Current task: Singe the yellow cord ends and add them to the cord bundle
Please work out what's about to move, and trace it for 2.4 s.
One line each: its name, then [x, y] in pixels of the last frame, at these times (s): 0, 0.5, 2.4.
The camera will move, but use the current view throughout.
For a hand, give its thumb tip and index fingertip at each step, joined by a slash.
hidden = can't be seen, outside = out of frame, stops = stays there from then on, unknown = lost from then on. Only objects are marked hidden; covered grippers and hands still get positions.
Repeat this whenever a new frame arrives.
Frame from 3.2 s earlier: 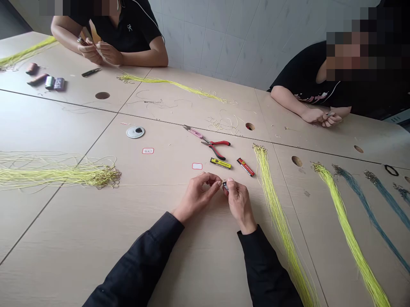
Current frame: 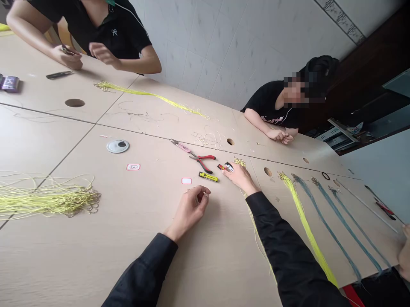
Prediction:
black and silver lighter: [229, 167] [218, 176] [139, 192]
left hand: [207, 195]/[210, 196] [206, 197]/[210, 197] [209, 206]/[211, 204]
right hand: [224, 172]/[225, 172] [213, 183]/[214, 175] [136, 198]/[135, 199]

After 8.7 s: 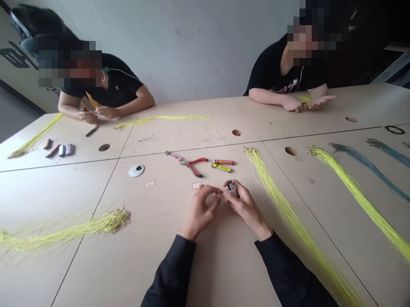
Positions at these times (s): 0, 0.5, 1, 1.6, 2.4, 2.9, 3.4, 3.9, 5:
right hand: [224, 190]/[225, 187] [224, 189]/[223, 188] [220, 192]/[221, 195] [222, 192]/[223, 197] [223, 192]/[223, 196] [222, 193]/[227, 200] stops

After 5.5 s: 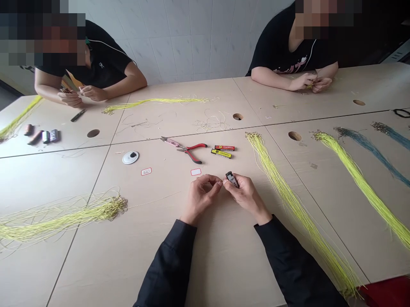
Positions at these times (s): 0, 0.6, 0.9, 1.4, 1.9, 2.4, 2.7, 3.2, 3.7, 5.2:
black and silver lighter: [232, 180] [232, 180] [233, 180] [232, 180] [233, 181] [234, 180] [233, 180] [235, 177] [229, 184] [251, 202]
yellow cord: [222, 181] [222, 181] [222, 181] [222, 182] [223, 182] [223, 181] [223, 181] [221, 179] [222, 181] [209, 178]
left hand: [220, 182]/[221, 185] [221, 184]/[220, 186] [221, 183]/[220, 185] [222, 184]/[221, 186] [221, 184]/[222, 186] [221, 182]/[222, 185] [222, 184]/[222, 186] [220, 180]/[220, 183] [222, 180]/[221, 183] [207, 174]/[207, 177]
right hand: [223, 180]/[226, 187] [223, 181]/[228, 189] [223, 180]/[227, 188] [223, 181]/[225, 187] [223, 182]/[226, 188] [223, 180]/[227, 186] [224, 181]/[227, 187] [228, 175]/[227, 184] [229, 174]/[236, 192] [237, 204]/[236, 204]

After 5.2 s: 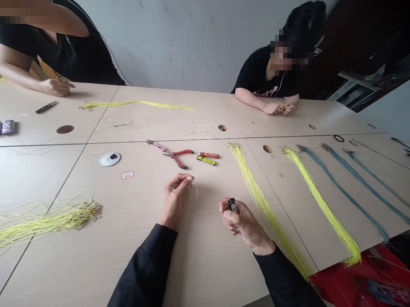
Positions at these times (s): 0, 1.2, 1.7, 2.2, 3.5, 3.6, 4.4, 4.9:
black and silver lighter: [232, 206] hidden hidden hidden [215, 194] [215, 197] stops
yellow cord: [195, 183] [233, 145] hidden hidden hidden hidden hidden hidden
left hand: [193, 179]/[193, 182] [229, 145]/[231, 147] [225, 152]/[229, 153] [174, 189]/[180, 185] [184, 191]/[192, 188] [184, 192]/[192, 189] [86, 210]/[93, 211] [77, 203]/[81, 207]

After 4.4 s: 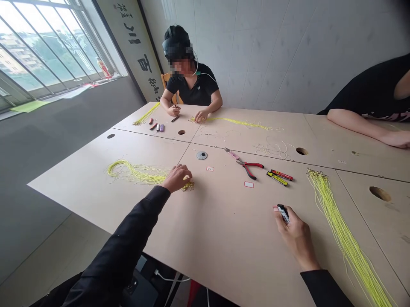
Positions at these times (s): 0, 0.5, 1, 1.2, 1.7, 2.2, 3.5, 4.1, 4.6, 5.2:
black and silver lighter: [283, 214] [284, 214] [283, 215] [295, 211] [287, 199] [287, 201] stops
yellow cord: hidden [190, 173] [212, 183] [270, 195] [270, 196] [271, 196] stops
left hand: [190, 178]/[191, 180] [189, 172]/[189, 175] [237, 185]/[239, 187] [267, 195]/[268, 194] [269, 194]/[269, 187] [271, 195]/[269, 200] [272, 196]/[272, 196] [271, 193]/[269, 196] [273, 195]/[271, 199] [274, 196]/[272, 199]
right hand: [275, 210]/[276, 213] [275, 210]/[276, 213] [276, 211]/[276, 212] [281, 204]/[277, 202] [275, 195]/[272, 199] [275, 196]/[275, 203] [274, 198]/[271, 201] [273, 197]/[270, 200] [274, 198]/[273, 204] [275, 198]/[274, 203]

